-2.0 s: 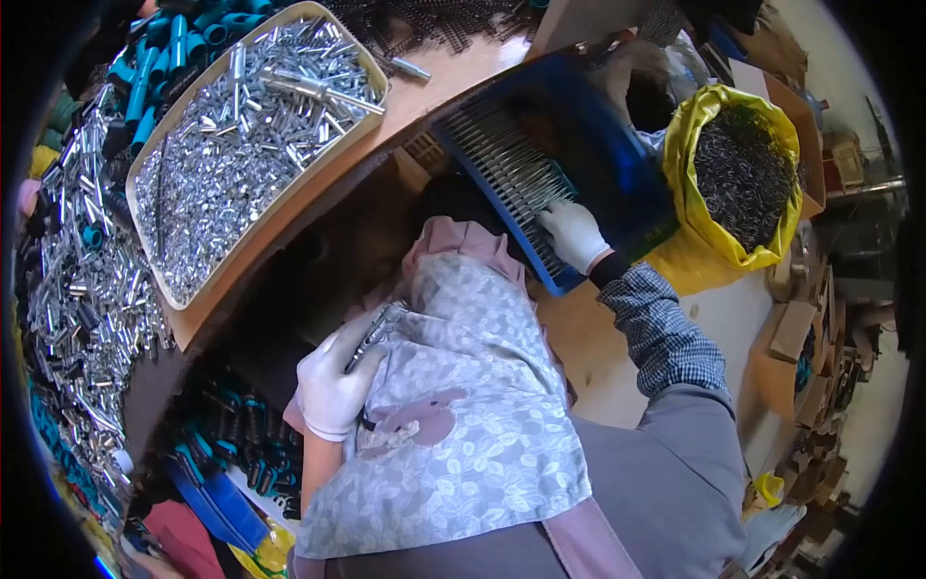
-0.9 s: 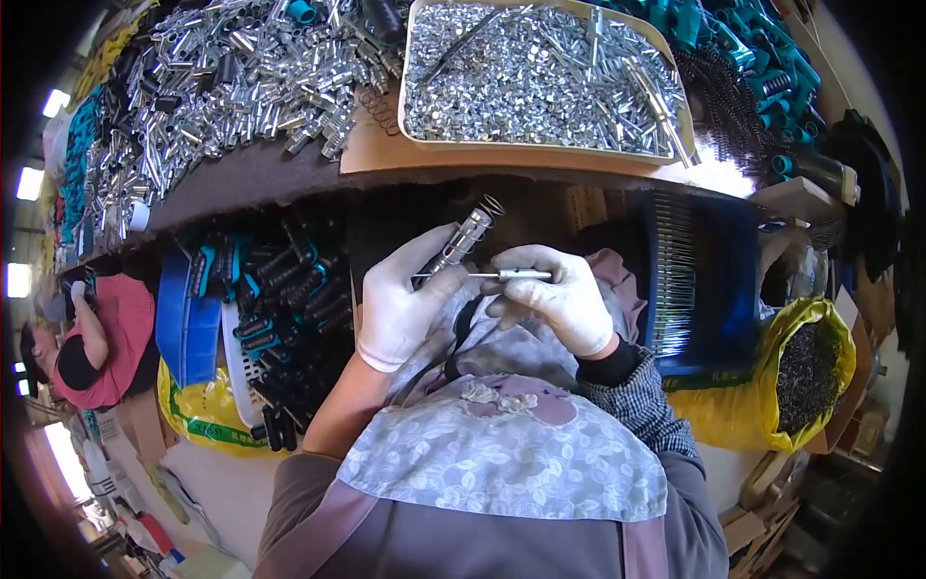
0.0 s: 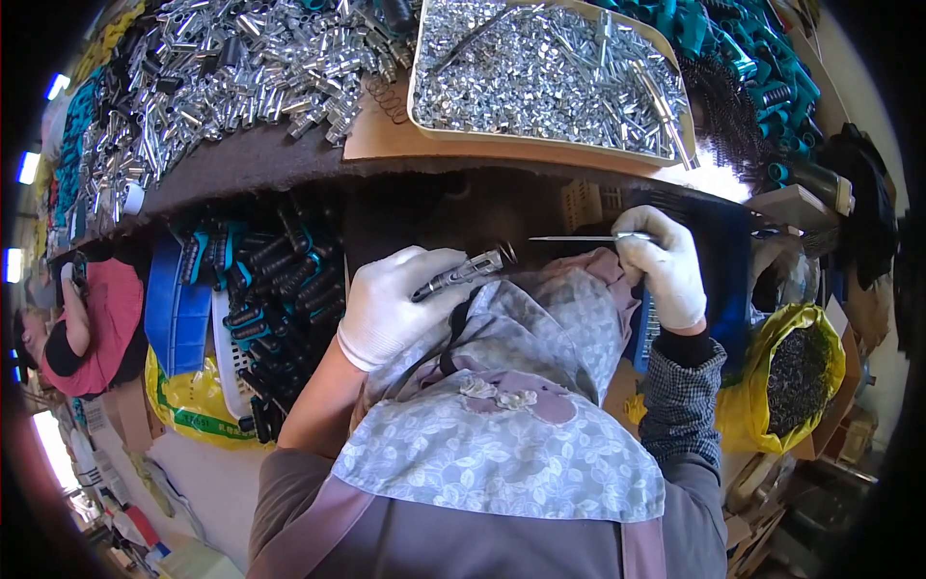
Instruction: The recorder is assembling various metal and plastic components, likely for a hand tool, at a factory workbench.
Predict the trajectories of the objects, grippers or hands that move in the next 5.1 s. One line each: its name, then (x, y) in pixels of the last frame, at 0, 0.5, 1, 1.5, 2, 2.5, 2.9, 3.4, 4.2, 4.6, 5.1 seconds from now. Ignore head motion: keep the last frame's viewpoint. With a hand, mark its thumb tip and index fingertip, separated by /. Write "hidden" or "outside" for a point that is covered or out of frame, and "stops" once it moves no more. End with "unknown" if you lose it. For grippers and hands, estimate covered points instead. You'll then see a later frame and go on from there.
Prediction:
slotted metal tube body: (457, 275) (482, 289) (486, 300) (501, 292) (512, 288) (476, 263) (468, 269) (475, 269) (473, 246) (461, 250) (484, 282)
thin steel plunger rod: (590, 237) (562, 266) (548, 286) (551, 278) hidden hidden hidden hidden hidden hidden hidden
dark coil spring: (505, 255) (535, 273) (530, 289) (539, 280) hidden hidden hidden hidden hidden hidden hidden
teal plastic housing: hidden hidden hidden hidden hidden hidden hidden hidden hidden (668, 0) (583, 257)
left hand: (453, 297)/(453, 259) (478, 306)/(482, 276) (483, 318)/(495, 284) (501, 311)/(503, 281) (509, 306)/(511, 280) (478, 278)/(475, 253) (466, 283)/(464, 260) (472, 283)/(470, 259) (471, 264)/(468, 237) (462, 268)/(457, 239) (490, 295)/(493, 263)
right hand: (620, 243)/(614, 237) (560, 276)/(556, 266) (527, 313)/(540, 278) (578, 251)/(526, 239) (560, 242)/(511, 236) (684, 182)/(666, 160) (771, 157)/(775, 153) (761, 113)/(759, 114) outside outside (597, 258)/(583, 244)

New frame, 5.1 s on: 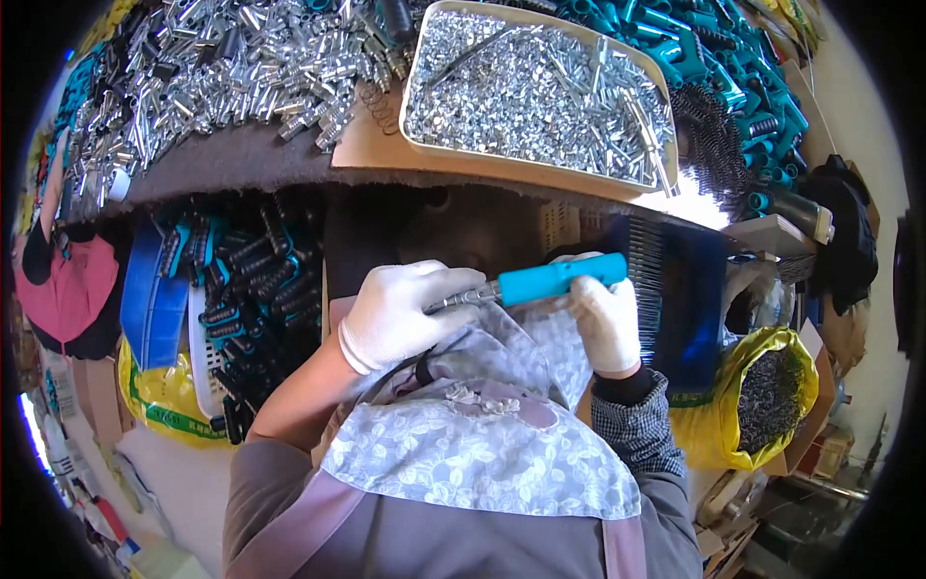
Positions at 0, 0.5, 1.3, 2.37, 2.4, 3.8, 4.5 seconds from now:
slotted metal tube body: (463, 298) (447, 333) hidden (479, 297) (480, 298) hidden hidden
teal plastic housing: (561, 278) (503, 322) (484, 331) (477, 296) (480, 298) (458, 319) (471, 315)
small metal pin: hidden hidden hidden (493, 239) (496, 258) hidden (485, 306)
left hand: (469, 311)/(473, 280) (460, 349)/(475, 309) (496, 358)/(511, 304) (459, 326)/(468, 284) (459, 326)/(468, 284) (462, 339)/(462, 298) (457, 338)/(465, 295)
right hand: (575, 280)/(562, 265) (513, 345)/(512, 316) (493, 331)/(484, 303) (504, 221)/(501, 212) (503, 245)/(500, 238) (481, 317)/(485, 306) (496, 294)/(494, 289)

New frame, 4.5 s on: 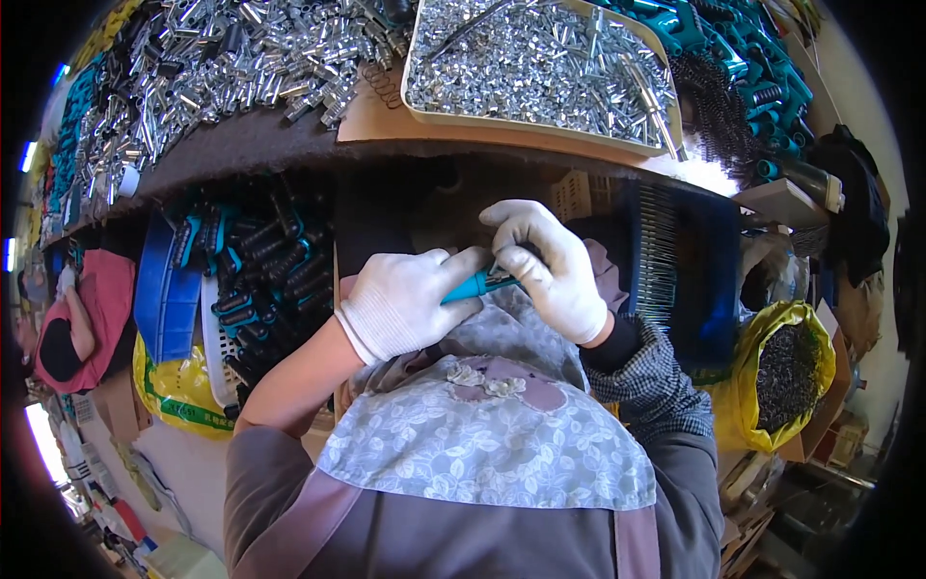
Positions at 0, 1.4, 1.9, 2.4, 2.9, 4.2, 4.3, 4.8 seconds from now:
slotted metal tube body: hidden hidden hidden (480, 244) hidden (490, 282) (492, 281) (485, 260)
teal plastic housing: (480, 284) (481, 278) (485, 288) (477, 246) (407, 209) (494, 279) (497, 278) (485, 257)
small metal pin: (493, 269) (497, 261) (496, 278) (507, 264) (461, 236) (496, 200) (503, 200) (538, 307)
left hand: (466, 306)/(474, 261) (466, 301)/(474, 252) (477, 312)/(483, 266) (461, 285)/(465, 228) (396, 232)/(413, 212) (453, 306)/(481, 255) (453, 308)/(481, 255) (442, 294)/(467, 236)
right hand: (503, 257)/(502, 252) (509, 248)/(507, 243) (502, 264)/(501, 259) (520, 271)/(516, 264) (475, 260)/(480, 245) (517, 210)/(498, 195) (525, 208)/(506, 194) (547, 292)/(516, 250)

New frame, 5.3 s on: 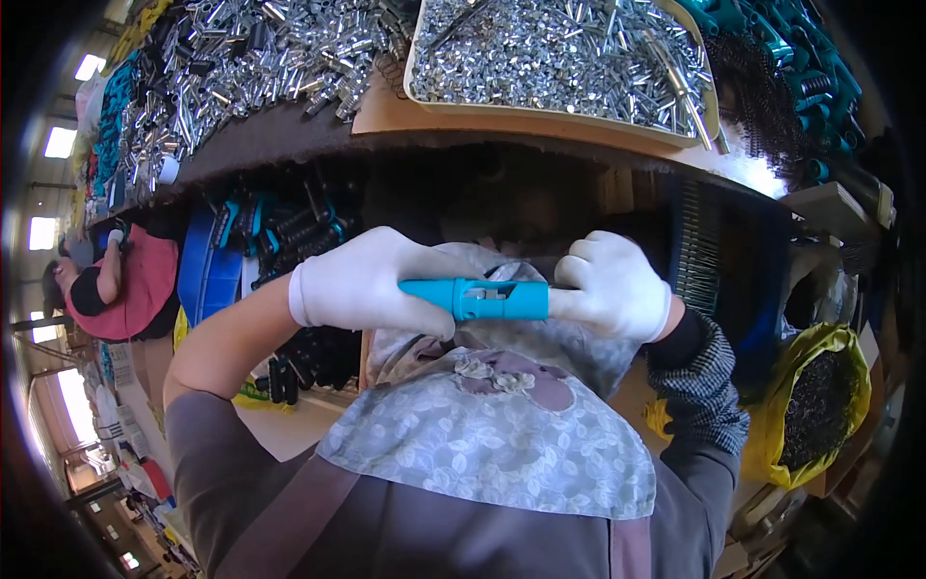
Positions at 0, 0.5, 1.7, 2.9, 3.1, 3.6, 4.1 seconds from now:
slotted metal tube body: (477, 295) (480, 243) (489, 254) (484, 268) (508, 270) (512, 267) (495, 214)
teal plastic housing: (480, 300) (483, 237) (487, 248) (490, 271) (521, 268) (515, 265) (496, 214)
small metal pin: (545, 307) (543, 303) (567, 288) (599, 281) (588, 249) (549, 154) hidden
left hand: (443, 333)/(486, 275) (419, 278)/(456, 213) (434, 281)/(468, 222) (438, 308)/(472, 247) (442, 298)/(482, 237) (447, 285)/(494, 236) (449, 251)/(475, 188)
right hand: (563, 305)/(537, 295) (560, 291)/(534, 233) (582, 282)/(552, 241) (613, 271)/(592, 248) (630, 197)/(609, 163) (570, 166)/(541, 138) (575, 58)/(570, 49)

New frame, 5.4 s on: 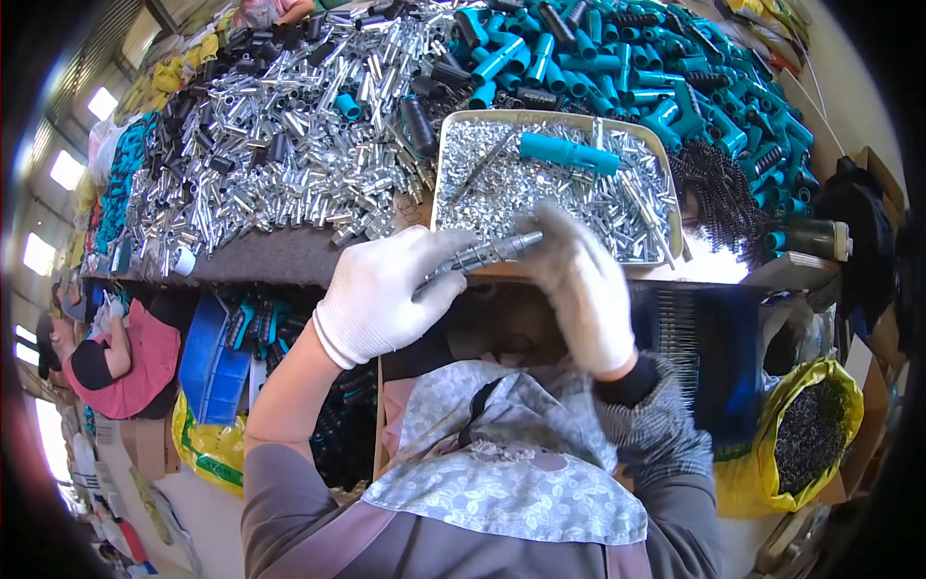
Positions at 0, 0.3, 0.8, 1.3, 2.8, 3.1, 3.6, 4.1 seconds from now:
slotted metal tube body: (466, 261) (493, 306) (485, 329) (448, 339) (291, 235) stops
thin steel plunger rod: (527, 240) (527, 294) (531, 317) (507, 382) (451, 335) (420, 331) stops
dark coil spring: (509, 248) (515, 296) (515, 322) (493, 343) (419, 225) stops
left hand: (450, 286)/(463, 239) (462, 322)/(484, 281) (448, 346)/(471, 325) (409, 350)/(433, 330) (326, 263)/(321, 240) (400, 324)/(408, 316) (406, 333)/(415, 326) (405, 329)/(415, 326)
right hand: (570, 238)/(534, 207) (558, 279)/(511, 258) (562, 307)/(522, 292) (519, 356)/(488, 353) (463, 339)/(446, 336) (455, 332)/(439, 324) (482, 321)/(466, 308) (458, 356)/(445, 348)

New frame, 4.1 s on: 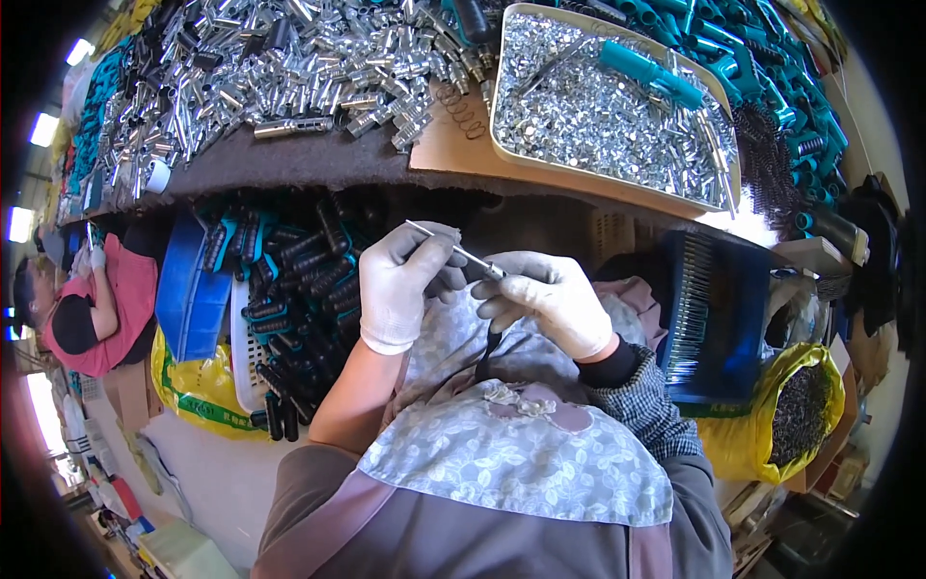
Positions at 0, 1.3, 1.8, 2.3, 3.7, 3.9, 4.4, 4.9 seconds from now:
thin steel plunger rod: (457, 249) (473, 261) (467, 259) (488, 239) (464, 297) (464, 288) (468, 275) (507, 276)
left hand: (439, 242)/(450, 239) (397, 164)/(400, 159) (392, 153)/(384, 161) (458, 268)/(469, 255) (476, 313)/(461, 299) (450, 291)/(460, 290) (456, 278)/(461, 273) (288, 147)/(291, 127)
right hand: (506, 279)/(483, 267) (503, 291)/(473, 282) (498, 294)/(469, 281) (507, 287)/(485, 262) (495, 305)/(487, 293) (500, 300)/(490, 293) (505, 274)/(496, 270) (541, 284)/(533, 292)

